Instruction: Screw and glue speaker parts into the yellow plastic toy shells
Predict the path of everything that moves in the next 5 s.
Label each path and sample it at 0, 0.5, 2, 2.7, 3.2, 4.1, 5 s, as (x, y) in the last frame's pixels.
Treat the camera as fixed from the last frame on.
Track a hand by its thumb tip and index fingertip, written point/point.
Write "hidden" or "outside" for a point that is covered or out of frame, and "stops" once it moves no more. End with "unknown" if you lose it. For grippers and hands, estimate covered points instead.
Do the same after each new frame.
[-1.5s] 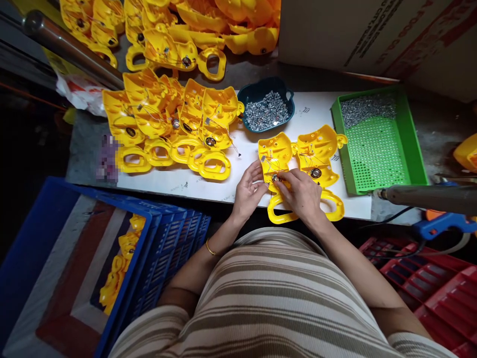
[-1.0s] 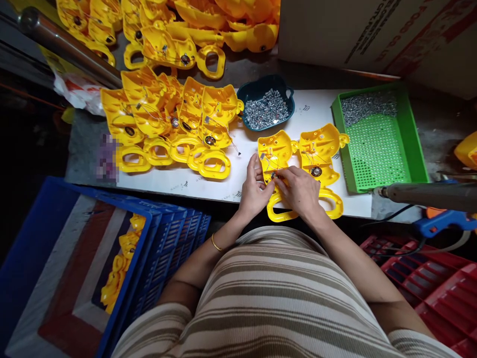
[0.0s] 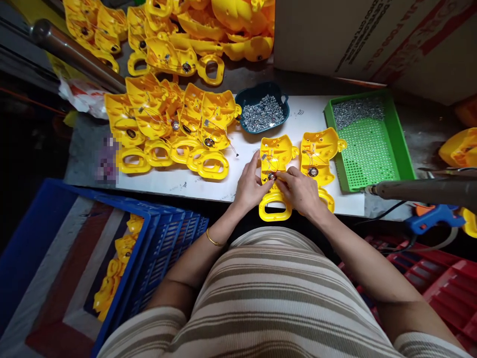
left hand: (271, 181)/(261, 152) (269, 184)/(267, 173) (273, 189)/(272, 182) (273, 202)/(263, 183) (270, 198)/(265, 181) (269, 193)/(267, 182) (268, 190)/(273, 186)
right hand: (278, 180)/(276, 175) (273, 181)/(272, 180) (280, 186)/(282, 187) (279, 192)/(279, 192) (284, 185)/(284, 184) (277, 167)/(280, 176) (272, 184)/(274, 184)

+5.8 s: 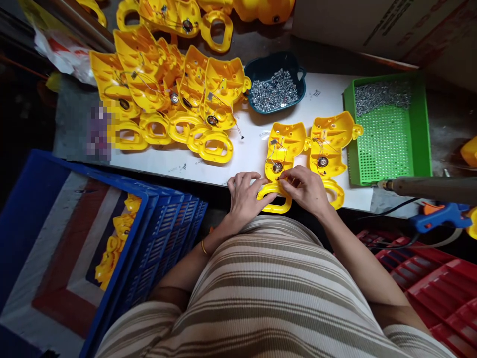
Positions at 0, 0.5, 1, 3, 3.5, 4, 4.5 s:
yellow toy shell with speaker: (279, 167) (280, 167) (280, 167) (266, 174) (285, 176) stops
left hand: (274, 194)/(267, 184) (274, 194)/(271, 186) (276, 195)/(273, 189) (264, 197)/(263, 193) (280, 177)/(271, 155) (276, 170)/(278, 156) (292, 158)/(295, 141)
right hand: (282, 181)/(280, 180) (281, 183)/(281, 182) (282, 182)/(283, 184) (277, 203)/(274, 198) (299, 186)/(294, 175) (280, 156)/(278, 155) (292, 149)/(292, 153)

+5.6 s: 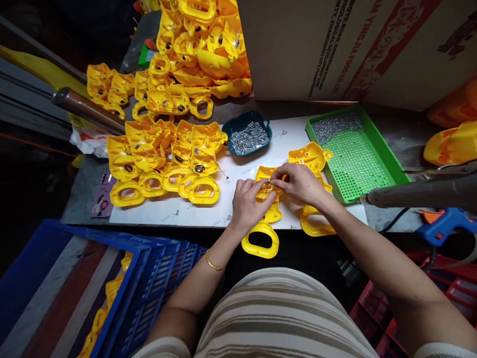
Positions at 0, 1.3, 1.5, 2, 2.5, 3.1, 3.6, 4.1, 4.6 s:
gray electric screwdriver: (425, 194) (425, 194) (425, 194) (425, 194) (425, 194) outside outside outside outside
left hand: (270, 191)/(267, 178) (273, 187)/(274, 182) stops
right hand: (273, 182)/(272, 184) (285, 177)/(280, 176) (285, 187)/(283, 186) (283, 187)/(280, 186) (457, 236)/outside (440, 162)/(459, 141) (438, 153)/(438, 147) (429, 152)/(427, 149) (433, 153)/(431, 150)

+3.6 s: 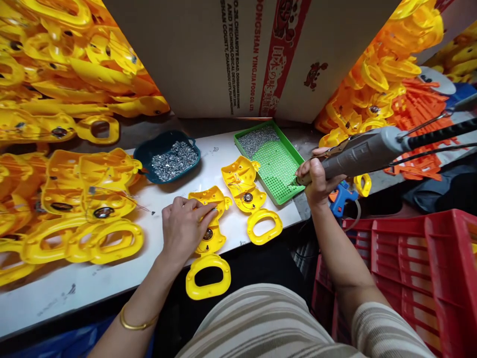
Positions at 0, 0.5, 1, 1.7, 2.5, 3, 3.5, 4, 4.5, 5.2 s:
yellow toy shell with speaker: (209, 237) (209, 237) (210, 236) (211, 238) (209, 239) (208, 239) (194, 240) (190, 239) stops
yellow toy shell with speaker: (250, 198) (250, 198) (250, 198) (250, 198) (250, 198) (250, 198) (250, 198) (250, 198) (256, 203) (262, 210)
gray electric screwdriver: (356, 157) (350, 155) (355, 155) (353, 169) (275, 159) (291, 156) (307, 154) (331, 155) (339, 158) (342, 163)
left hand: (215, 211)/(214, 204) (215, 210)/(214, 205) (215, 210)/(214, 204) (217, 210)/(217, 206) (218, 212)/(217, 211) (219, 210)/(216, 211) (203, 213)/(206, 216) (230, 192)/(231, 180) (241, 189)/(242, 189) (248, 195)/(244, 194)
right hand: (315, 160)/(316, 155) (310, 160)/(311, 156) (312, 160)/(313, 157) (319, 170)/(315, 160) (200, 198)/(203, 182) unknown

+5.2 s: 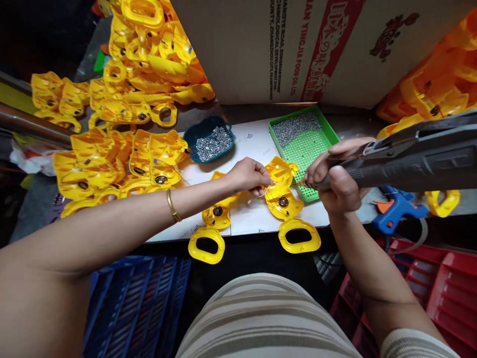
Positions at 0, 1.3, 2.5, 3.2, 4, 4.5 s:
yellow toy shell with speaker: (285, 202) (281, 205) (275, 211) (269, 214) stops
gray electric screwdriver: (406, 161) (394, 175) (401, 158) (423, 164) (457, 157) (427, 162)
left hand: (273, 184)/(269, 183) (277, 187)/(280, 183) (279, 187)/(280, 184) (280, 192)/(280, 191) stops
right hand: (334, 168)/(336, 155) (308, 189)/(314, 171) (332, 163)/(337, 149) (375, 162)/(371, 152) (367, 165)/(366, 155) (359, 167)/(363, 153)

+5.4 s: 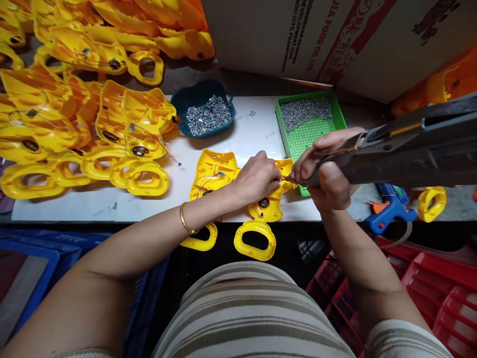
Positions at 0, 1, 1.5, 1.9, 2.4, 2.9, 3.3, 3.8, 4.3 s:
yellow toy shell with speaker: (207, 195) (207, 195) (207, 195) (212, 195) (221, 191) (223, 191) (233, 189) (221, 190) (221, 190)
yellow toy shell with speaker: (265, 204) (265, 203) (260, 200) (258, 202) (258, 202) (263, 194) (269, 193) stops
gray electric screwdriver: (399, 151) (416, 182) (427, 201) (408, 209) (368, 212) (438, 231) (450, 250) (407, 242) (400, 240)
left hand: (276, 181)/(276, 185) (274, 179)/(275, 180) (260, 180)/(263, 169) (218, 213)/(213, 174) (227, 206)/(218, 176) (253, 228)/(256, 199) (252, 205)/(251, 182) (215, 124)/(218, 124) (207, 107)/(211, 105)

